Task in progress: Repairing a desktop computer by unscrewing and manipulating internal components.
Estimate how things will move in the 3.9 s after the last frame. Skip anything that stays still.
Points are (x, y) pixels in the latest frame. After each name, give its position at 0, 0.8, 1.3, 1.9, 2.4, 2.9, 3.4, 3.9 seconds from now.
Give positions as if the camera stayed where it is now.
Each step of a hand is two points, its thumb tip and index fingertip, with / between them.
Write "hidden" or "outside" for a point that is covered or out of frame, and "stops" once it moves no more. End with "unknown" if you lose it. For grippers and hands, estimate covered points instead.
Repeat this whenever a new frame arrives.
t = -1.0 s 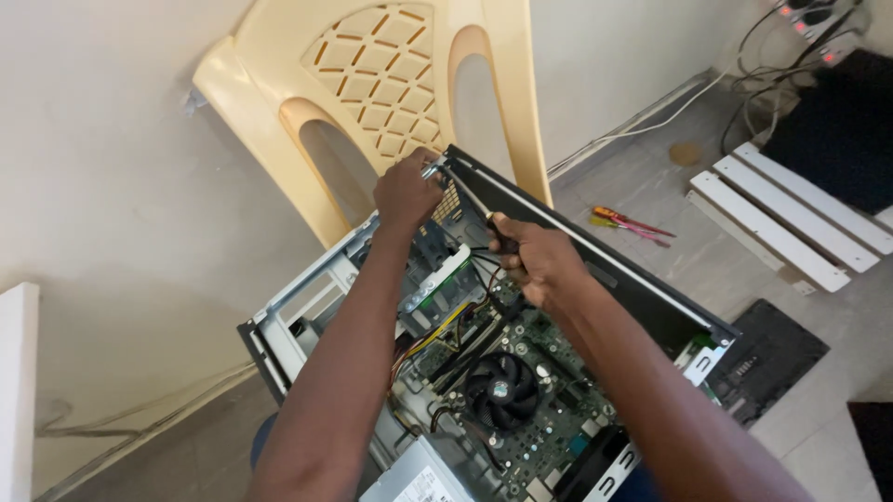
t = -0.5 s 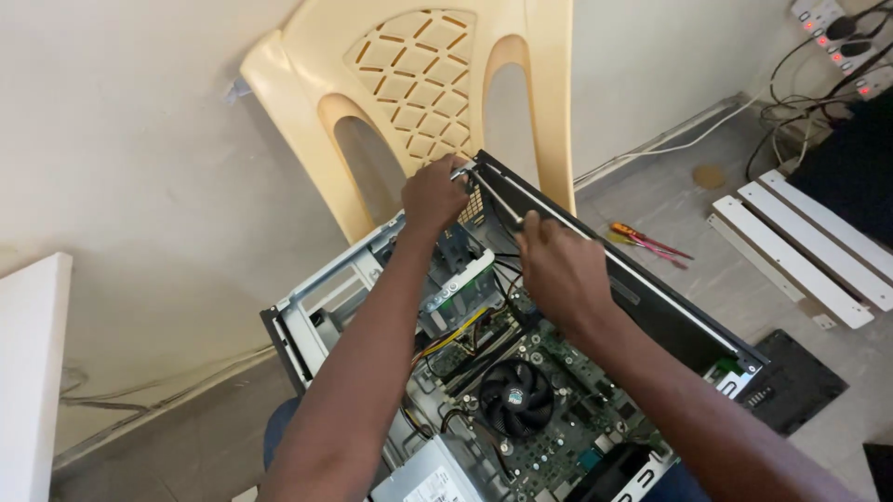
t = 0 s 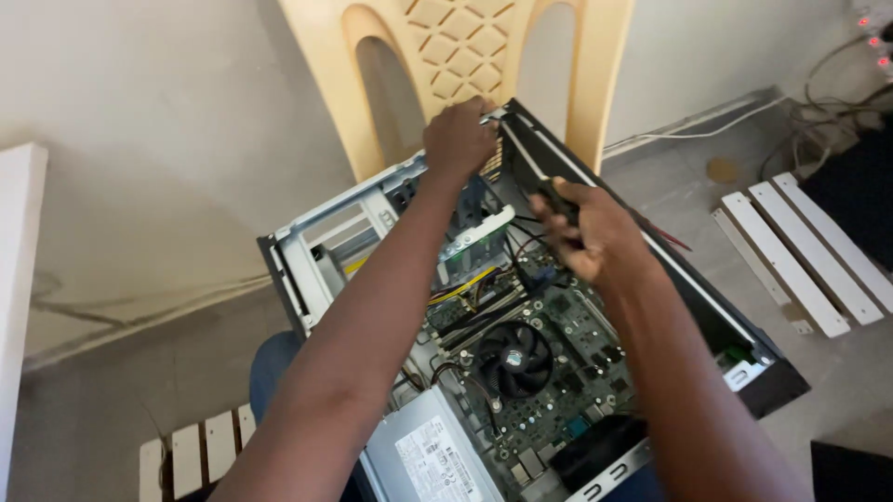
black-handled screwdriver: (544, 184) (552, 175) (570, 166) (558, 187) (564, 190) (660, 236) outside (865, 317)
open desktop computer case: (502, 328) (499, 326) (505, 328) (492, 328) (474, 328) (444, 308) stops
left hand: (494, 124)/(491, 115) (491, 122)/(486, 120) (489, 122)/(487, 117) (493, 124)/(510, 118) (495, 128)/(504, 120) (555, 123)/(565, 129) outside (831, 295)/(852, 284)
right hand: (555, 182)/(550, 196) (578, 171)/(583, 206) (595, 210)/(574, 168) (559, 208)/(577, 187) (574, 203)/(578, 190) (675, 268)/(676, 244) outside/(883, 385) (807, 321)/(813, 309)

